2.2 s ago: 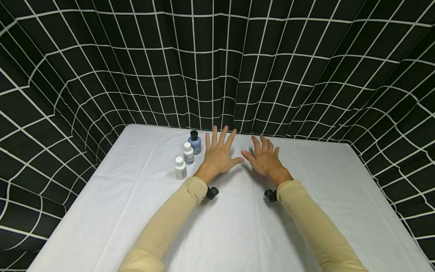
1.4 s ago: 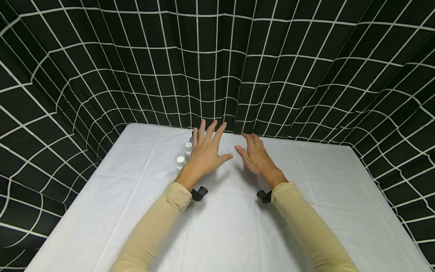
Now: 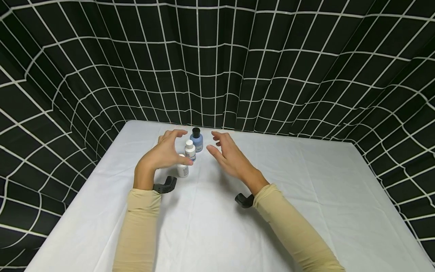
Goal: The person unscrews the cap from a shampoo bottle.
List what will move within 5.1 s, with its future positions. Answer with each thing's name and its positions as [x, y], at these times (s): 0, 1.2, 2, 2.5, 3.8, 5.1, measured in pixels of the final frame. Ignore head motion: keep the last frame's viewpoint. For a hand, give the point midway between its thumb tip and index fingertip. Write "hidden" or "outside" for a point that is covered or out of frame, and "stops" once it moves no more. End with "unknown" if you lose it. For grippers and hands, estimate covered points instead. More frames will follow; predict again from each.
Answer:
small white bottle: [183, 170] [183, 170] [196, 171] [214, 158] [226, 155] [226, 155]
white bottle cap: [181, 156] [181, 160] [195, 159] [217, 148] [238, 150] [237, 150]
left hand: [194, 147] [189, 167] [202, 168] [223, 159] [237, 156] [237, 157]
right hand: [214, 140] [184, 162] [198, 161] [220, 148] [237, 150] [238, 149]

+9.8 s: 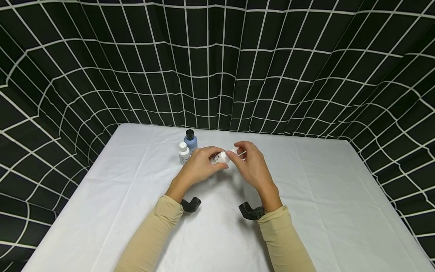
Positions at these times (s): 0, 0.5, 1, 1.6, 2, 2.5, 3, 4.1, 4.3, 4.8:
small white bottle: [221, 158] [220, 157] [221, 158] [222, 159] [221, 159] [222, 159] [221, 157] [220, 154] [220, 153] [233, 145]
white bottle cap: [233, 151] [231, 151] [233, 152] [234, 153] [233, 153] [234, 153] [232, 152] [237, 153] [241, 151] [262, 143]
left hand: [230, 159] [230, 158] [230, 159] [232, 160] [231, 160] [232, 160] [231, 159] [230, 154] [229, 153] [241, 144]
right hand: [235, 149] [233, 150] [234, 151] [236, 152] [234, 152] [236, 152] [234, 151] [242, 154] [244, 150] [266, 142]

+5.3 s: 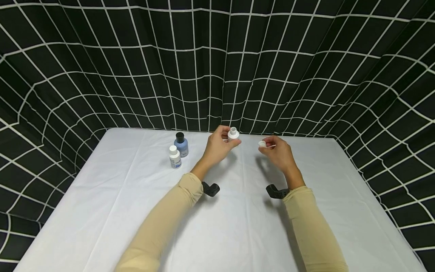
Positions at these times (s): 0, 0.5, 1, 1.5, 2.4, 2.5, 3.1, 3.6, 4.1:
small white bottle: [232, 136] [248, 136] [249, 140] [250, 140] [248, 143] stops
left hand: [241, 136] [254, 134] [255, 138] [255, 138] [246, 136] [244, 134] [215, 122] [187, 126] [180, 141]
right hand: [266, 144] [268, 143] [267, 148] [265, 152] [270, 144] [272, 142] [255, 133] [231, 135] [210, 138]

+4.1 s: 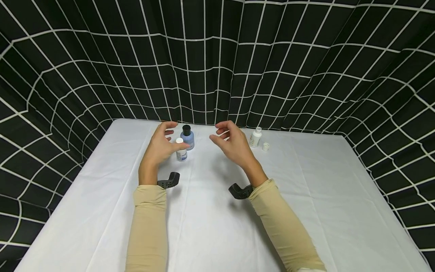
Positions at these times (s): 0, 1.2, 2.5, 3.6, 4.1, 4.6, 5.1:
small white bottle with blue label: [181, 153] [181, 150] [207, 151] [219, 148] stops
white bottle cap: [179, 141] [179, 142] [210, 143] [229, 138] stops
left hand: [187, 134] [185, 151] [212, 154] [230, 149] stops
right hand: [218, 132] [183, 142] [212, 147] [231, 138] [231, 140] stops

